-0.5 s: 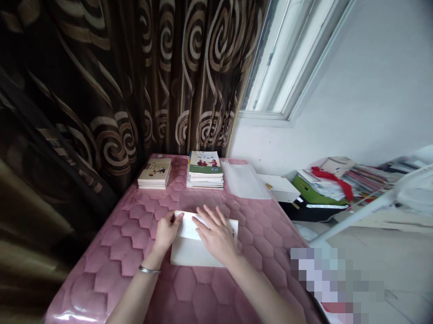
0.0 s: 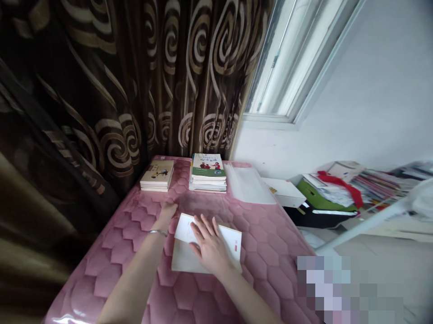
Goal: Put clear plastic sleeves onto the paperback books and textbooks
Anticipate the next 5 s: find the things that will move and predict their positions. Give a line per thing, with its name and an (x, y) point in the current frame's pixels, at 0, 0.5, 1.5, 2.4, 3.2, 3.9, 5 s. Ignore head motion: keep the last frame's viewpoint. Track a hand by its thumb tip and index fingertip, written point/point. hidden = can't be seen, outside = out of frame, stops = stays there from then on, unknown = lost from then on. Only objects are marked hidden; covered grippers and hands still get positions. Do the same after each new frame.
right hand: (192, 242)/(190, 224) (191, 237)/(186, 225) (190, 239)/(185, 227) (222, 212)/(229, 202) (222, 216)/(224, 208) (224, 213)/(227, 207) (229, 215)/(228, 213)

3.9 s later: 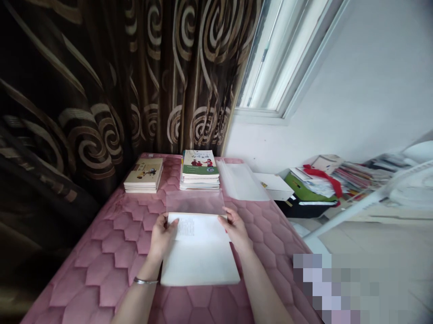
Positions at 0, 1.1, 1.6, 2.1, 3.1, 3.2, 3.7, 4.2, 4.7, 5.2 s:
right hand: (219, 216)/(221, 208) (224, 217)/(222, 215) (222, 217)/(224, 223) (226, 222)/(224, 222) (224, 218)/(224, 226) (223, 222)/(224, 227) (221, 219)/(227, 230) (218, 221)/(218, 220) (221, 220)/(222, 224) (221, 221)/(223, 227)

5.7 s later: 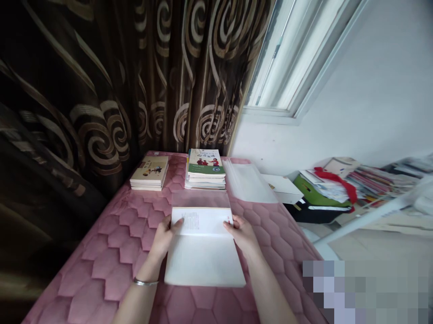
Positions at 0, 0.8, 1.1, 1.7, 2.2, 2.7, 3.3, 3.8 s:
right hand: (223, 223)/(224, 218) (225, 220)/(225, 224) (225, 227)/(223, 224) (226, 222)/(225, 223) (226, 225)/(227, 226) (225, 225)/(226, 227) (226, 226)/(225, 227) (226, 222)/(228, 230)

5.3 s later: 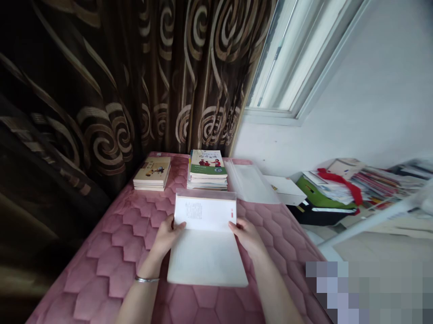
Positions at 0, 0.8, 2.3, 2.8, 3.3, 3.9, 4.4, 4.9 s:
left hand: (186, 222)/(184, 220) (185, 217)/(180, 224) (184, 219)/(183, 217) (183, 218)/(183, 215) (182, 216)/(181, 215) (183, 217)/(179, 211) stops

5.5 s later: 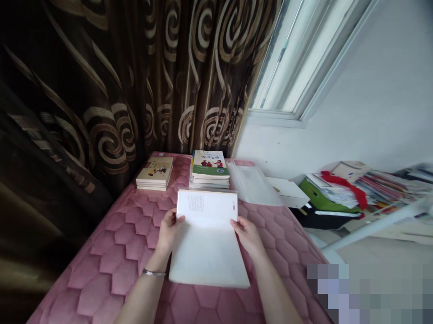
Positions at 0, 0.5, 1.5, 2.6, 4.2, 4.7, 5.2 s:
beige paperback book: (208, 236) (208, 235) (208, 235) (208, 236) (190, 237) stops
clear plastic book sleeve: (207, 207) (207, 207) (208, 207) (207, 208) (210, 224) (210, 236) (208, 236)
left hand: (185, 216)/(182, 211) (186, 218)/(181, 212) (184, 217)/(182, 213) (184, 217)/(182, 213) (167, 205)/(166, 203) (177, 203)/(177, 203) (180, 206)/(184, 200)
right hand: (231, 220)/(228, 224) (230, 221)/(227, 220) (230, 221)/(228, 226) (230, 221)/(228, 224) (210, 246)/(212, 254) (230, 237)/(225, 238) (219, 228)/(222, 236)

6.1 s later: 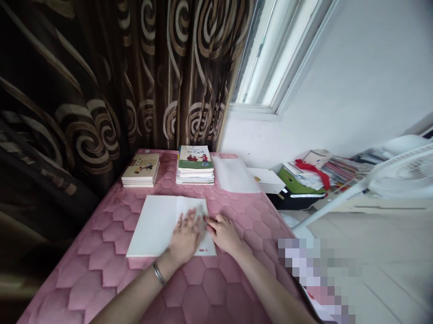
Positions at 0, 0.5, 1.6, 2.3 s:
left hand: (201, 233)/(201, 216) (210, 254)/(212, 233) (209, 255)/(206, 229) (213, 264)/(217, 245)
right hand: (209, 227)/(204, 218) (205, 202)/(207, 191) (210, 251)/(211, 222) (204, 199)/(213, 192)

